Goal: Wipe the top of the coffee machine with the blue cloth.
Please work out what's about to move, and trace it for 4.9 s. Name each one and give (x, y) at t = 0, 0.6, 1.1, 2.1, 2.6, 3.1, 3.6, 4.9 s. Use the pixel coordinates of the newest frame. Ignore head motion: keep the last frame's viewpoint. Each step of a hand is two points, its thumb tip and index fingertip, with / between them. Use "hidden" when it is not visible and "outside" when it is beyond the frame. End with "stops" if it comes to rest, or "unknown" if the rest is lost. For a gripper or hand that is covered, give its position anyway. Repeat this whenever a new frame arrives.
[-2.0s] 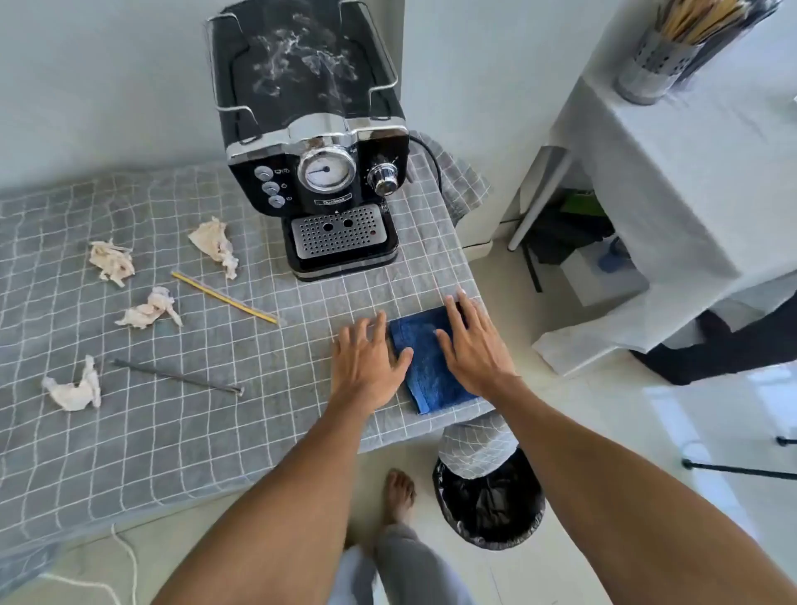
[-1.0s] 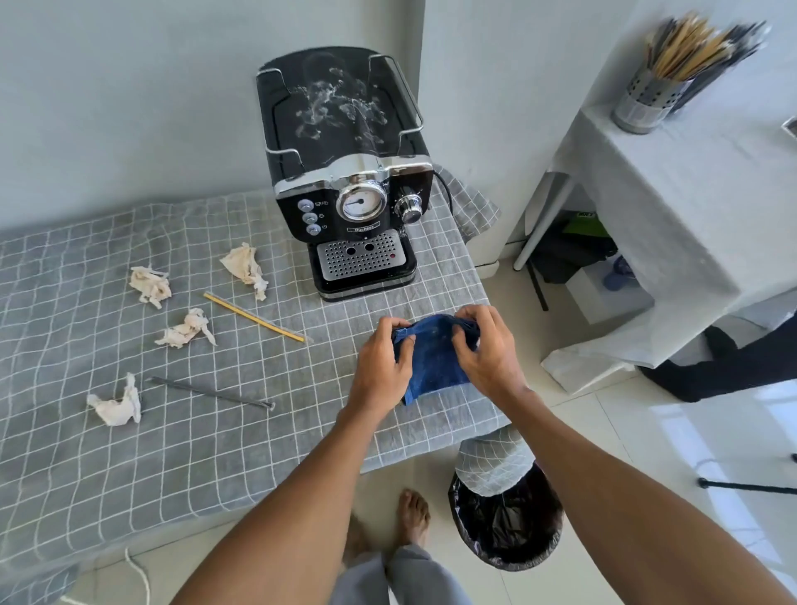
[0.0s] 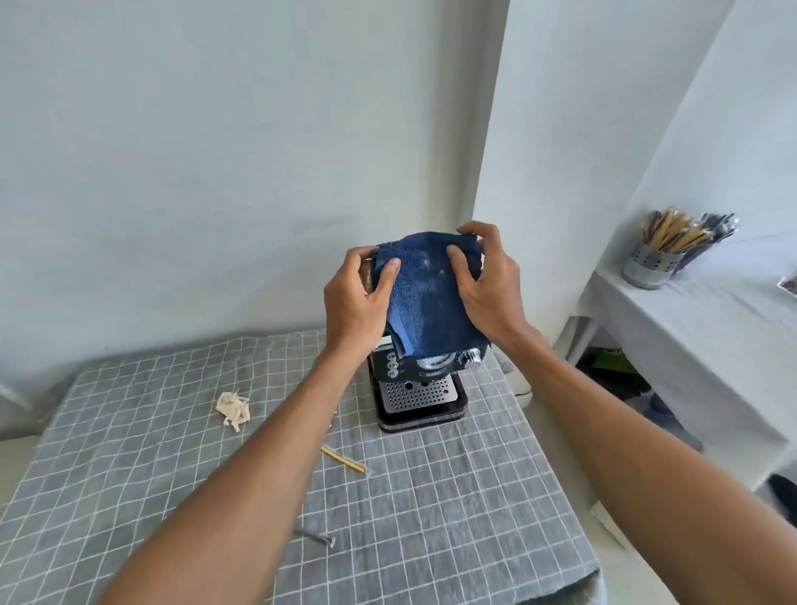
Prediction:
blue cloth: (427, 294) (415, 294) (397, 275) (401, 284) (409, 277) (407, 286) (392, 259) (392, 250)
left hand: (393, 260)/(379, 256) (380, 272)/(364, 261) (364, 273)/(365, 264) (364, 272)/(353, 253) (363, 272)/(357, 255) (362, 259)/(369, 245) stops
right hand: (454, 247)/(460, 232) (422, 270)/(420, 247) (394, 271)/(396, 246) (399, 283)/(394, 258) (410, 275)/(409, 251) (409, 285)/(400, 259) (395, 268)/(401, 245) (393, 257)/(399, 236)

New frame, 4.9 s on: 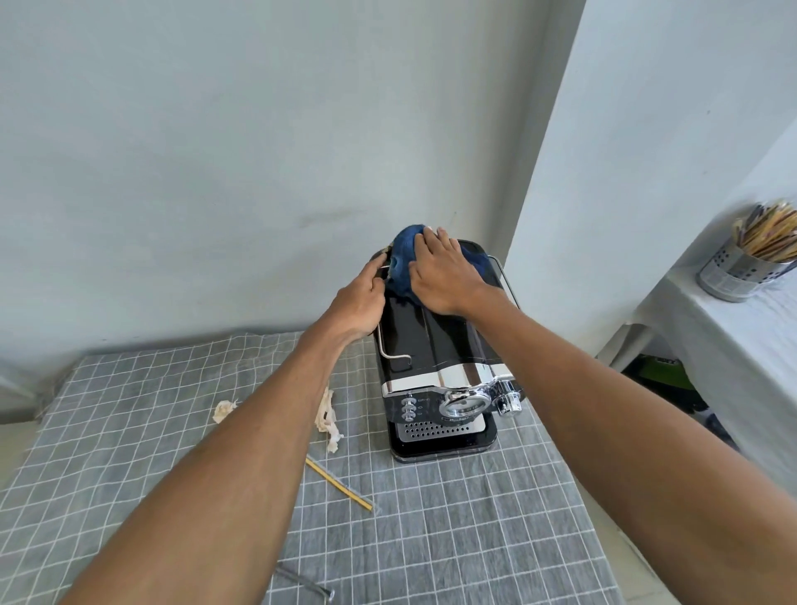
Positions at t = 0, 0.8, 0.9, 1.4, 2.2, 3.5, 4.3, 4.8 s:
blue cloth: (416, 259) (429, 318) (428, 328) (428, 321) (417, 243) (434, 251) (438, 293) (439, 275)
left hand: (375, 275)/(384, 253) (377, 275)/(377, 251) (377, 275)/(377, 252) (378, 274)/(379, 254) (375, 275)/(376, 256) (375, 274)/(373, 252) (398, 269)/(394, 251) (394, 260)/(395, 254)
right hand: (417, 268)/(426, 237) (423, 333)/(411, 292) (427, 342)/(415, 297) (424, 328)/(421, 284) (417, 260)/(425, 240) (443, 246)/(449, 241) (410, 318)/(408, 279) (414, 296)/(419, 260)

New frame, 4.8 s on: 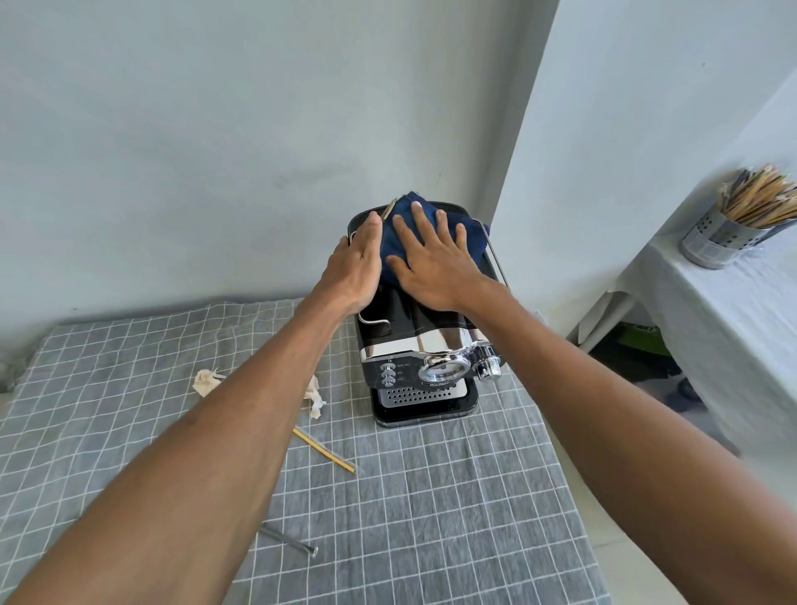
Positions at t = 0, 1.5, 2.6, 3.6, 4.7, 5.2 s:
blue cloth: (421, 237) (424, 229) (429, 264) (452, 296) (478, 452) (486, 589)
left hand: (373, 220)/(375, 215) (371, 209)/(375, 210) (369, 210)/(367, 236) (418, 250)/(399, 242) (436, 346)/(428, 308) (442, 493)/(440, 459)
right hand: (394, 259)/(401, 222) (398, 255)/(407, 217) (406, 295)/(406, 257) (469, 262)/(471, 255) (510, 292)/(498, 270) (527, 473)/(521, 442)

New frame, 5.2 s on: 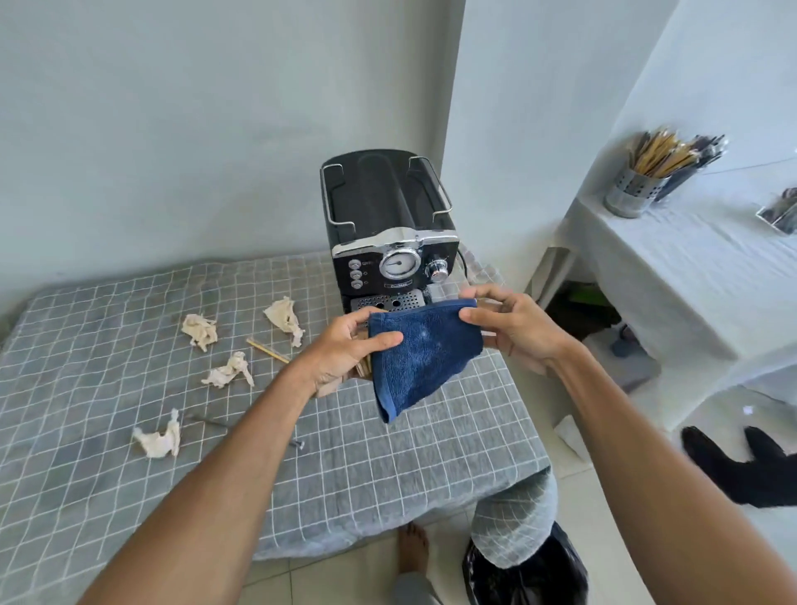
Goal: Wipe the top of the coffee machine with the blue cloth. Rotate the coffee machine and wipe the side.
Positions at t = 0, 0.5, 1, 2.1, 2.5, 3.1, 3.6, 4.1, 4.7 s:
blue cloth: (423, 352) (423, 409) (413, 399) stops
black coffee machine: (390, 240) (390, 240) (390, 240) (387, 240) (384, 242) (368, 242) (361, 244) (358, 236) (351, 238)
left hand: (400, 345)/(399, 328) (395, 394)/(387, 379) (340, 317)/(330, 314) (354, 219)/(336, 200) (349, 217)/(332, 198) (322, 208)/(309, 188) (312, 217)/(296, 207) (429, 263)/(351, 229) (396, 262)/(332, 226)
right hand: (463, 323)/(459, 306) (444, 379)/(445, 371) (463, 292)/(458, 281) (430, 216)/(438, 194) (427, 217)/(429, 202) (403, 220)/(418, 203) (421, 196)/(414, 210) (403, 173)/(406, 164) (405, 190)/(403, 174)

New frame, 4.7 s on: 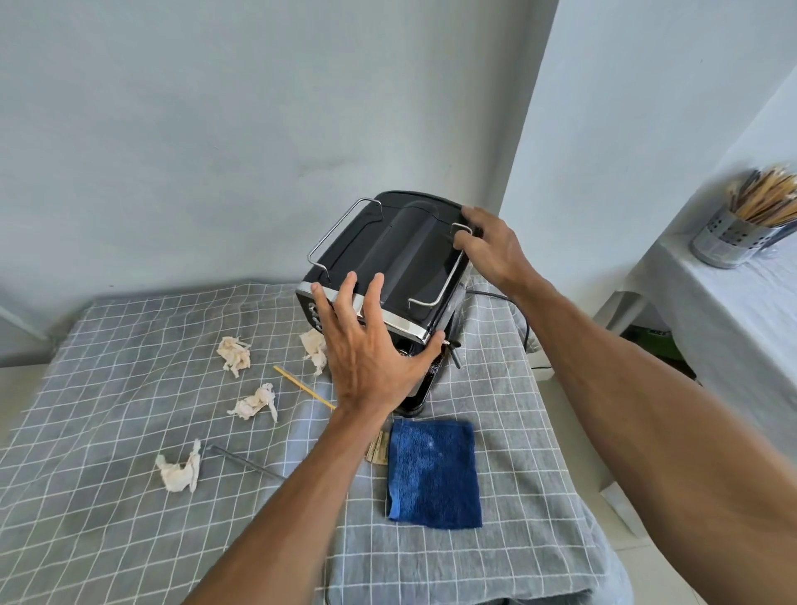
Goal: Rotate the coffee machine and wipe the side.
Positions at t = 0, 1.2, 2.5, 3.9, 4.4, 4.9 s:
blue cloth: (433, 473) (433, 473) (433, 473) (443, 330) (411, 328) (388, 331)
left hand: (439, 331)/(371, 281) (429, 329)/(364, 282) (352, 275)/(340, 242) (384, 273)/(365, 241) (386, 261)/(375, 233) (382, 264)/(374, 235)
right hand: (457, 242)/(457, 219) (455, 233)/(456, 212) (438, 418)/(455, 378) (475, 306)/(463, 301) (379, 351)/(371, 331) (362, 345)/(378, 314)

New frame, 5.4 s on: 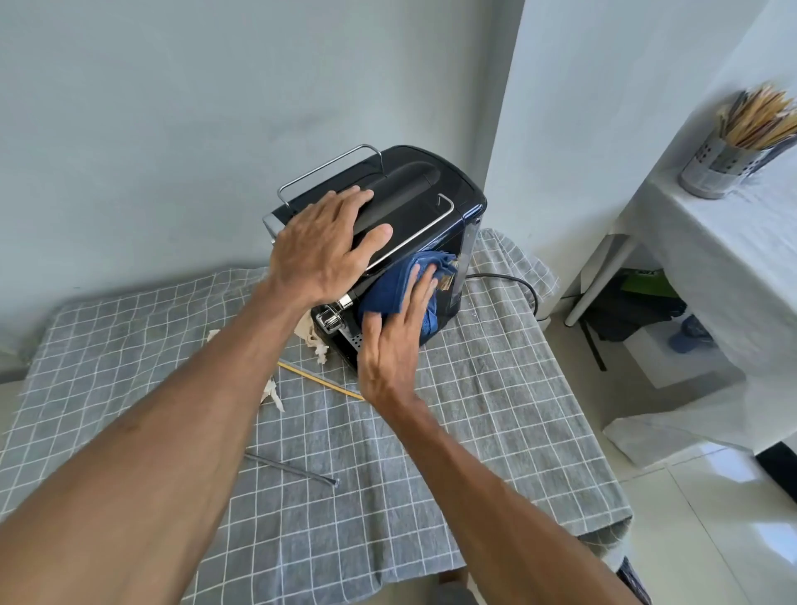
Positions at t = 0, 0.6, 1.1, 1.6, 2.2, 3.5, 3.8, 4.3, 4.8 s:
blue cloth: (408, 292) (429, 276) (415, 278) (420, 269) (424, 268) (403, 341) (470, 357) (407, 351) (388, 351)
left hand: (383, 225)/(366, 194) (380, 233)/(364, 191) (377, 236)/(364, 192) (375, 236)/(362, 193) (379, 233)/(363, 193) (369, 212)/(361, 189) (370, 211)/(361, 189) (371, 215)/(362, 191) (375, 222)/(363, 191)
right hand: (377, 307)/(414, 269) (425, 263)/(460, 251) (421, 262)/(451, 259) (408, 259)/(450, 254) (435, 259)/(427, 254) (426, 336)/(425, 322) (500, 343)/(489, 334) (403, 359)/(405, 357) (380, 371)/(379, 341)

